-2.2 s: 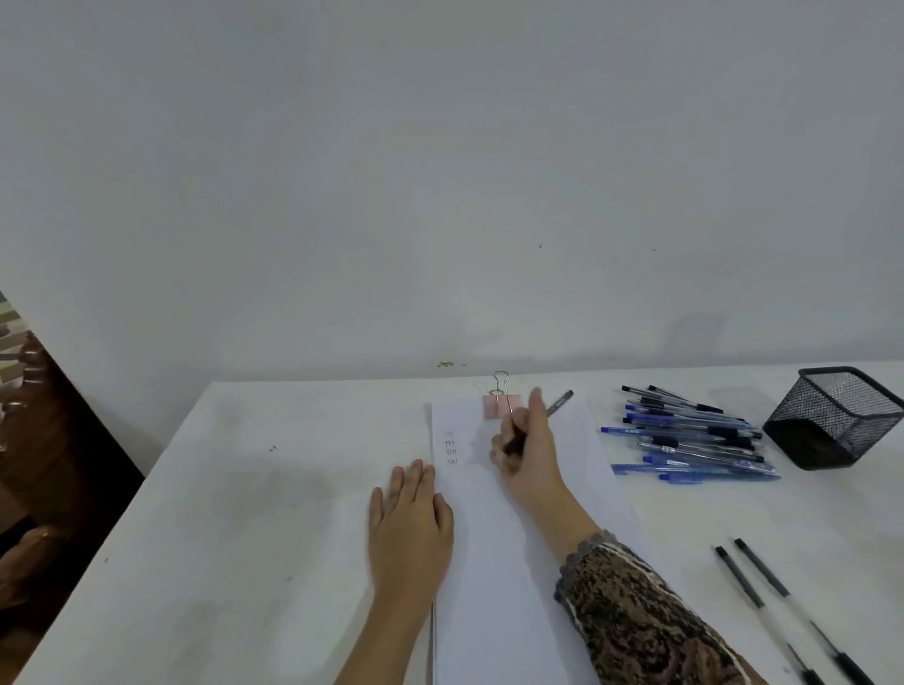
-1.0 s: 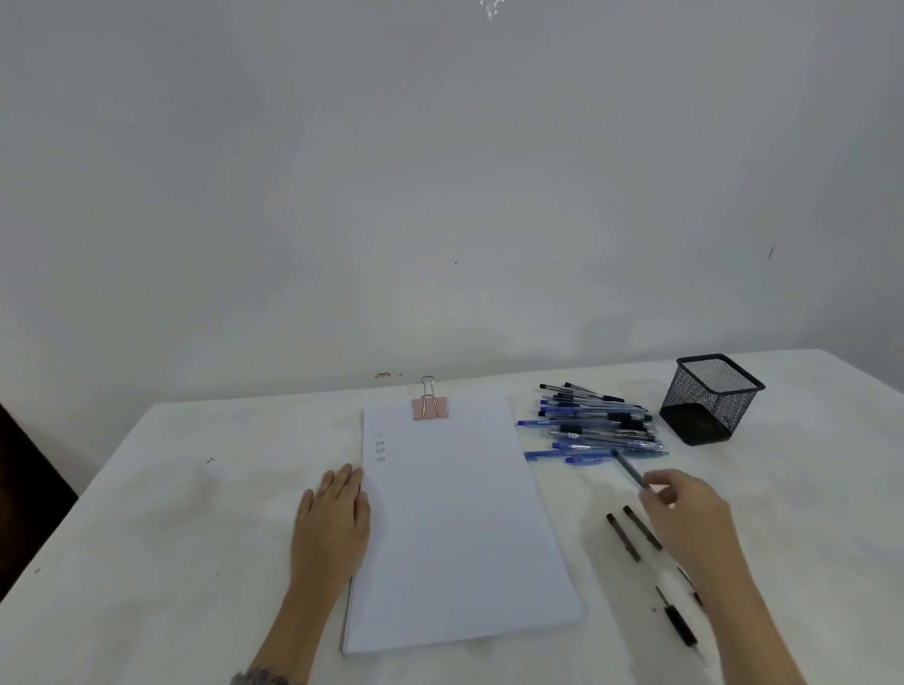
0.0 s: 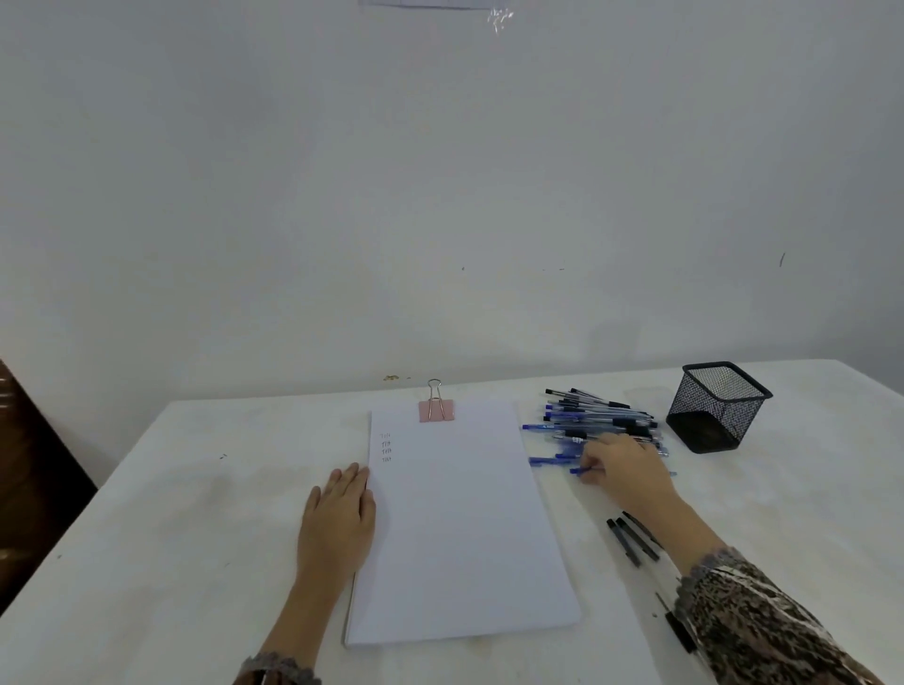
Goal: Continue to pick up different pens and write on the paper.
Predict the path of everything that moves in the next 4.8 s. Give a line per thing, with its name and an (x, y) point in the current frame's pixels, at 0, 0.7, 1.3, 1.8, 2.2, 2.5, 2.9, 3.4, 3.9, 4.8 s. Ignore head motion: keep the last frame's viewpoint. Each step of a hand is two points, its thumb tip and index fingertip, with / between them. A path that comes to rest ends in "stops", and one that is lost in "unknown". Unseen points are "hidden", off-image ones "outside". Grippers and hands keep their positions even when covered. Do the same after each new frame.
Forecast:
blue ballpoint pen: (621, 472) (449, 448) (421, 423) (414, 428) (414, 429) (415, 427) (416, 428) (460, 454) (499, 492) (683, 513)
right hand: (580, 466)/(583, 462) (497, 400)/(473, 391) (393, 436)/(403, 434) (392, 446)/(405, 445) (393, 445)/(405, 445) (395, 446)/(407, 445) (397, 447)/(408, 445) (484, 430)/(460, 436) (519, 461)/(501, 459) (667, 505)/(668, 495)

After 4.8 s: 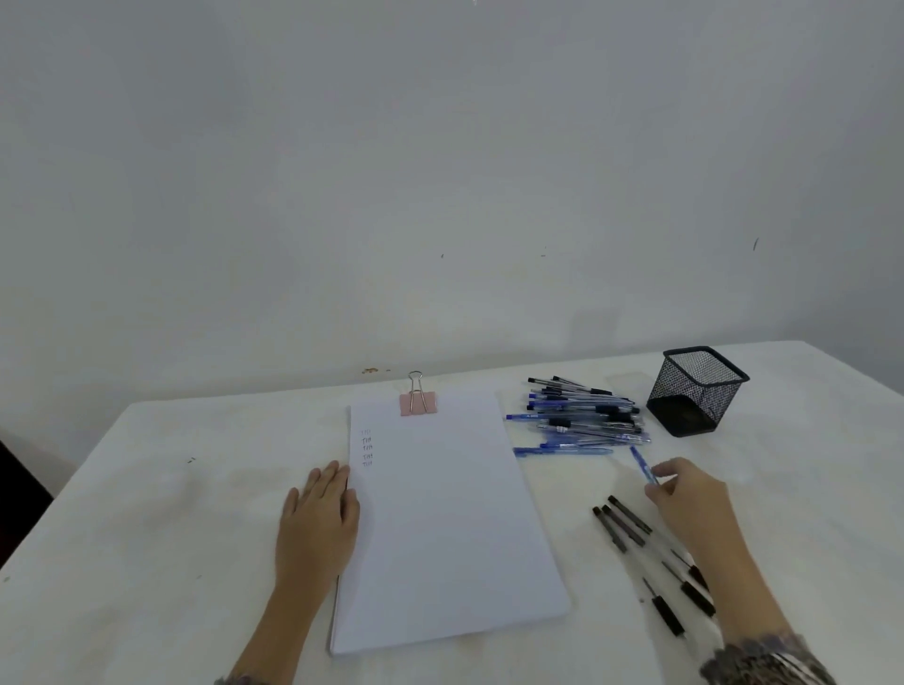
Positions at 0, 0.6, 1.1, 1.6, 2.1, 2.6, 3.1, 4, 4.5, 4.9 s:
blue ballpoint pen: (667, 497) hidden hidden (660, 539) stops
blue ballpoint pen: (576, 449) (577, 447) (565, 393) (459, 434) (418, 420) (395, 430) (398, 430) (399, 431) (435, 438) (481, 467)
left hand: (345, 490)/(341, 460) (343, 487)/(339, 457) (344, 486)/(340, 454) (343, 480)/(338, 448) (351, 506)/(357, 505) (349, 504)/(357, 501) (344, 495)/(348, 486) (339, 493)/(343, 462) (339, 486)/(339, 457) (370, 528)/(365, 488)
right hand: (650, 490)/(651, 480) (560, 443)/(542, 430) (560, 381)/(553, 393) (471, 392)/(446, 385) (375, 431)/(390, 423) (367, 457)/(382, 449) (371, 454)/(385, 452) (372, 454)/(388, 451) (395, 439)/(423, 453) (465, 476)/(480, 517)

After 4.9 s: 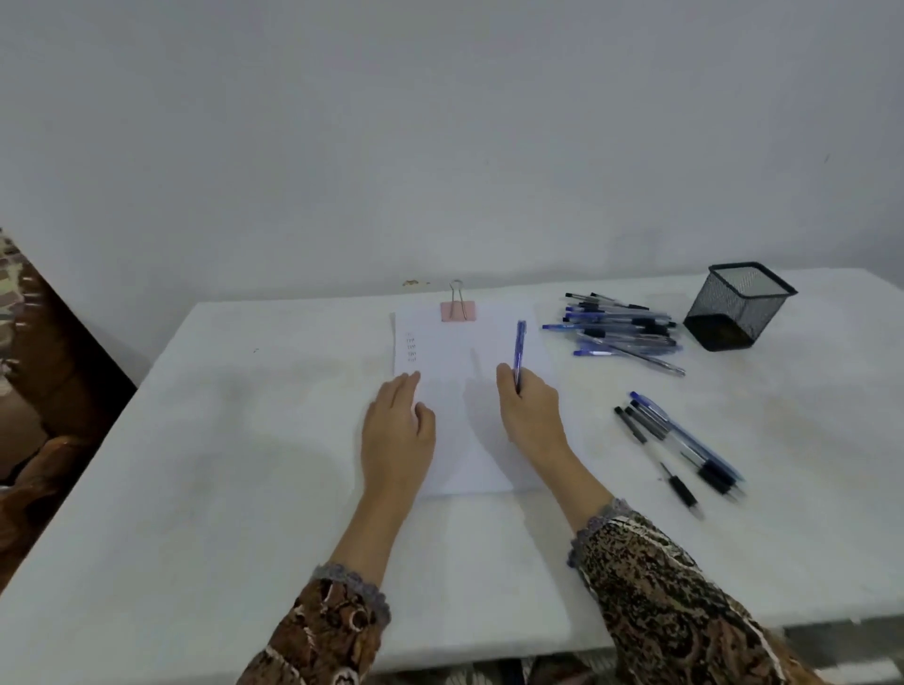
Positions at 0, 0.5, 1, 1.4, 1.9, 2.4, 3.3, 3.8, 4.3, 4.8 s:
blue ballpoint pen: (518, 359) (679, 498) outside outside outside hidden hidden hidden hidden hidden
left hand: (417, 405)/(412, 373) (587, 550)/(579, 496) outside outside outside outside outside (500, 509)/(495, 463) (381, 386)/(377, 355) (390, 365)/(381, 338)
right hand: (504, 365)/(516, 399) (656, 509)/(692, 567) outside outside outside outside outside (592, 480)/(580, 457) (513, 377)/(506, 365) (596, 340)/(594, 329)

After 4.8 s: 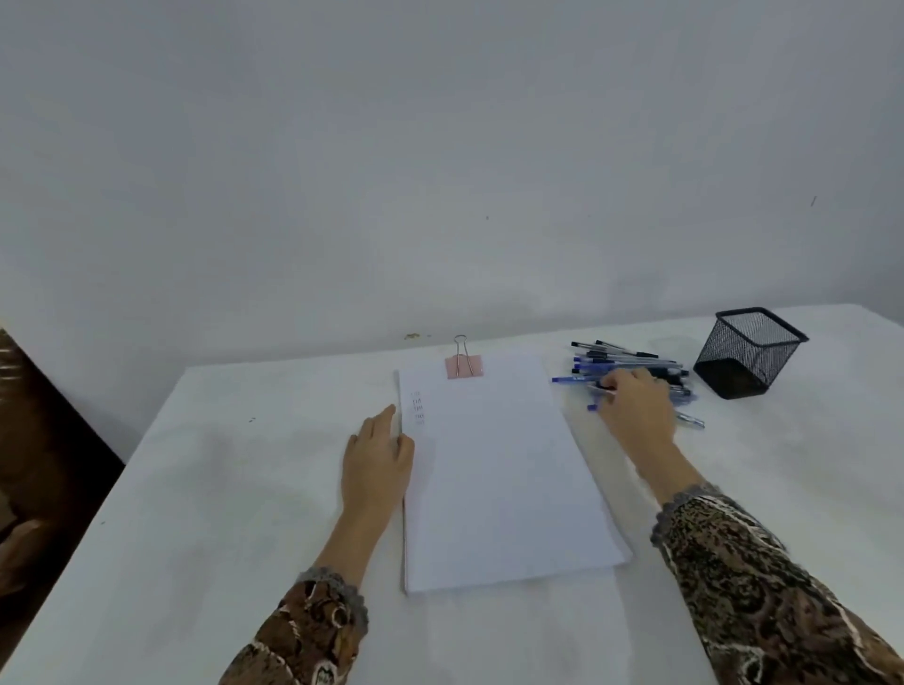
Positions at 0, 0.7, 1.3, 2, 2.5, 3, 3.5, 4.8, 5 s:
clear capped pen: (647, 405) (498, 396) (533, 355) (477, 437) (481, 443) (466, 459) (500, 326) (475, 391) (469, 386)
left hand: (399, 434)/(388, 404) (449, 429)/(449, 400) (443, 419)/(453, 441) (445, 453)/(454, 427) (435, 460)/(446, 449) (448, 461)/(461, 449) (414, 432)/(412, 409) (396, 452)/(390, 409) (397, 452)/(393, 412)
right hand: (612, 396)/(607, 383) (513, 371)/(503, 379) (521, 350)/(509, 341) (466, 433)/(472, 436) (464, 444)/(471, 443) (457, 457)/(458, 459) (490, 337)/(480, 339) (433, 402)/(448, 401) (432, 413)/(453, 404)

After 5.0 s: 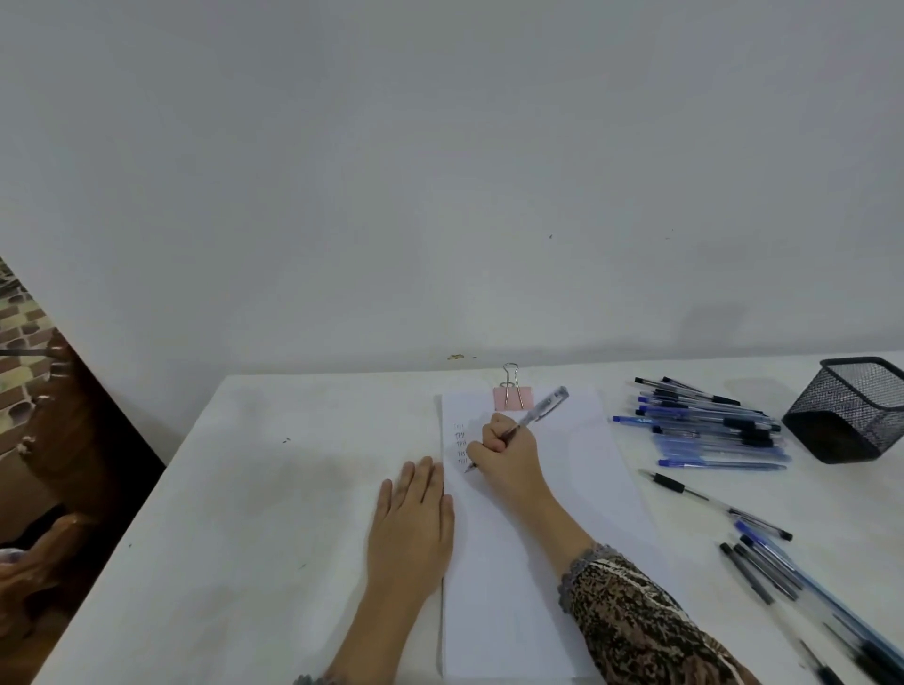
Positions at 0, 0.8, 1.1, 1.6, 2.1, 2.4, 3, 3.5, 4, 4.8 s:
clear capped pen: (520, 425) (515, 426) (517, 427) (518, 427) (523, 435) (509, 483) (537, 489) (552, 469) (536, 469) (530, 475)
left hand: (439, 501)/(434, 447) (442, 506)/(437, 496) (439, 502)/(433, 446) (438, 504)/(432, 447) (457, 491)/(462, 454) (490, 488)/(492, 466) (511, 507)/(470, 530) (494, 494)/(496, 483) (497, 502)/(500, 496) (494, 497)/(502, 491)
right hand: (478, 452)/(503, 448) (474, 451)/(500, 452) (476, 449)/(503, 451) (478, 448)/(504, 453) (511, 427)/(494, 440) (498, 478)/(501, 486) (520, 473)/(523, 487) (588, 443)/(577, 457) (558, 445)/(549, 459) (537, 458)/(535, 471)

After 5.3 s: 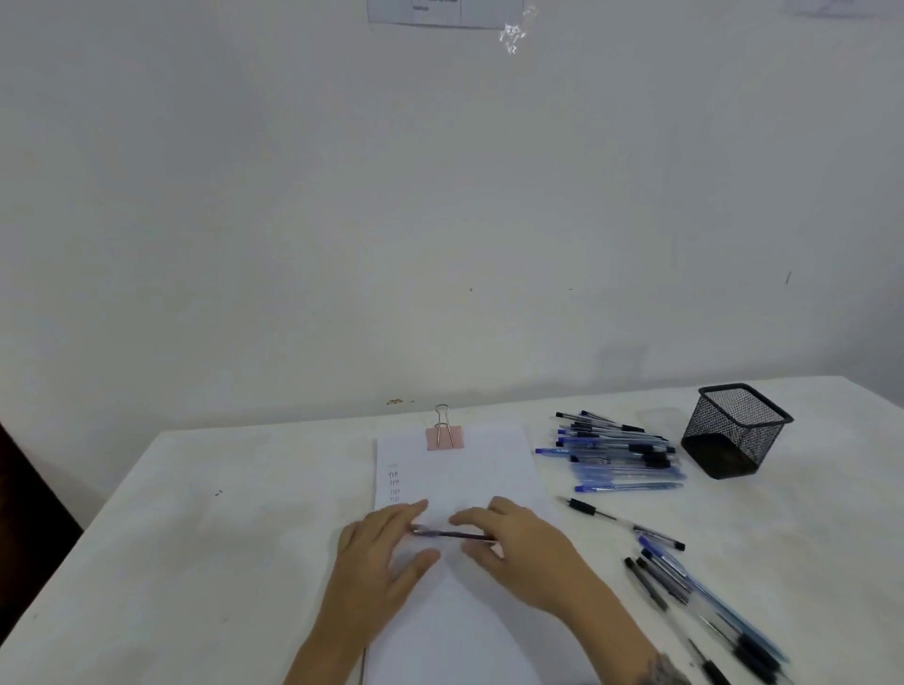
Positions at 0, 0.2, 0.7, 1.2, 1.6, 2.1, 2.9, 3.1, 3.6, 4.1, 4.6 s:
clear capped pen: (466, 535) (655, 530) (738, 589) stops
black-grip ballpoint pen: (621, 523) (621, 523) (621, 522) (576, 464) (505, 464) (452, 455) (420, 476) (419, 473) (426, 471) (424, 475) (471, 482)
left hand: (429, 544)/(428, 508) (381, 540)/(380, 516) (376, 546)/(373, 535) (376, 550)/(375, 542) (370, 546)/(366, 497) (374, 529)/(358, 527) (367, 551)/(354, 497) stops
right hand: (469, 530)/(450, 512) (651, 539)/(634, 537) (628, 518)/(625, 511) (592, 432)/(595, 428) (557, 423)/(543, 424) (438, 440)/(434, 446) (394, 505)/(414, 496) (395, 505)/(413, 495) (399, 500)/(419, 495) (404, 499)/(420, 496) (483, 453)/(455, 462)

